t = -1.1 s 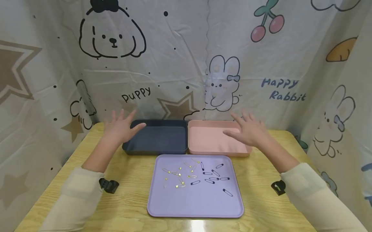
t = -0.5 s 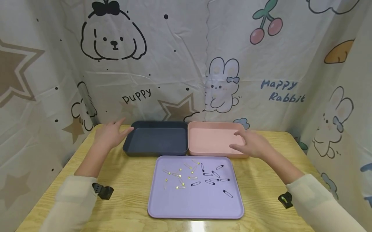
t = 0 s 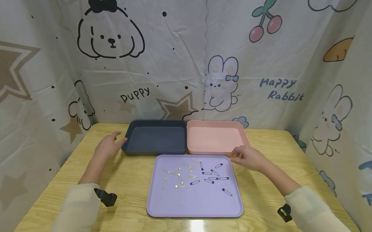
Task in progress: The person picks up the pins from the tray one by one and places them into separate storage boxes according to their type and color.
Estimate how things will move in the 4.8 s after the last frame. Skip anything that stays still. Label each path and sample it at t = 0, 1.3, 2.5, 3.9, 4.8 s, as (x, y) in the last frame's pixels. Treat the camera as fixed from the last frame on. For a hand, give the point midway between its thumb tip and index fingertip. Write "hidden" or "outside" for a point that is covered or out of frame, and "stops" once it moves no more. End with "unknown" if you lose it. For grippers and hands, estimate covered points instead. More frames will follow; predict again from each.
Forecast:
black safety pin: (224, 179) (223, 177) (193, 150) (165, 144) (165, 149)
right hand: (230, 158) (225, 175) (197, 149) (170, 146) (169, 143)

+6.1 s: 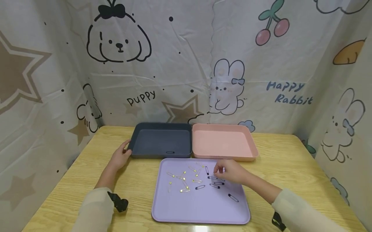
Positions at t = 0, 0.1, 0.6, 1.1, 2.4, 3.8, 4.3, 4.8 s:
black safety pin: (233, 198) (233, 198) (233, 197) (233, 199) (212, 167) (174, 145) (171, 147) (170, 152)
right hand: (213, 172) (219, 177) (234, 195) (236, 198) (216, 168) (177, 148) (175, 148) (173, 148)

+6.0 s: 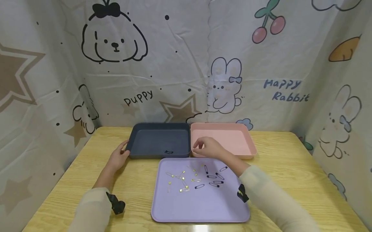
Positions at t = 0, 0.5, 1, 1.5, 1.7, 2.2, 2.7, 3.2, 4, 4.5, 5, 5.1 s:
black safety pin: (223, 169) (223, 169) (223, 169) (223, 169) (224, 169) (223, 169) (222, 170) (214, 160) (193, 141) (183, 137) (179, 137) (178, 137)
right hand: (194, 149) (206, 156) (217, 166) (226, 167) (226, 166) (225, 166) (226, 168) (218, 161) (198, 141) (188, 137) (184, 138) (183, 138)

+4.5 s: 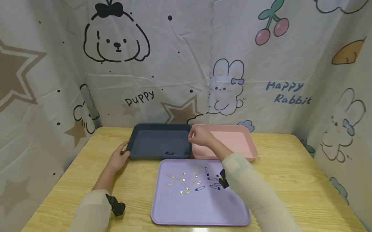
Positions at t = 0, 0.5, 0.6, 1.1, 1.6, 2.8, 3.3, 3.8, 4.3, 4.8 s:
black safety pin: (184, 139) (180, 138) (179, 138) (175, 139) (178, 146) stops
right hand: (190, 138) (185, 139) (184, 139) (179, 140) (179, 139) (198, 150) (210, 159) (221, 170) (224, 178) (224, 177)

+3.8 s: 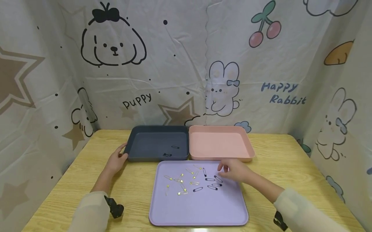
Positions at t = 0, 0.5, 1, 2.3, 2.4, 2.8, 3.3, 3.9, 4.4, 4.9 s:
black safety pin: (218, 179) (218, 179) (217, 179) (202, 161) (199, 158) (186, 148) (173, 141) (160, 142) (157, 145) (159, 151)
right hand: (218, 171) (221, 178) (221, 178) (207, 163) (204, 160) (191, 150) (176, 143) (163, 144) (161, 147) (163, 143)

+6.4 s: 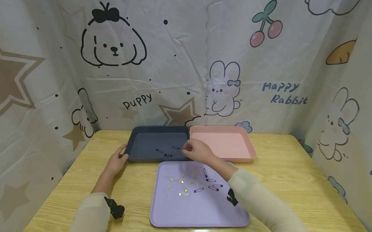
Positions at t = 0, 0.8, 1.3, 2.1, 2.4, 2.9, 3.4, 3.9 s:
black safety pin: (218, 186) (218, 186) (218, 186) (217, 186) (217, 186) (217, 176) (211, 163) (200, 151)
right hand: (183, 150) (205, 166) (216, 177) (221, 184) (221, 184) (221, 175) (215, 163) (205, 152)

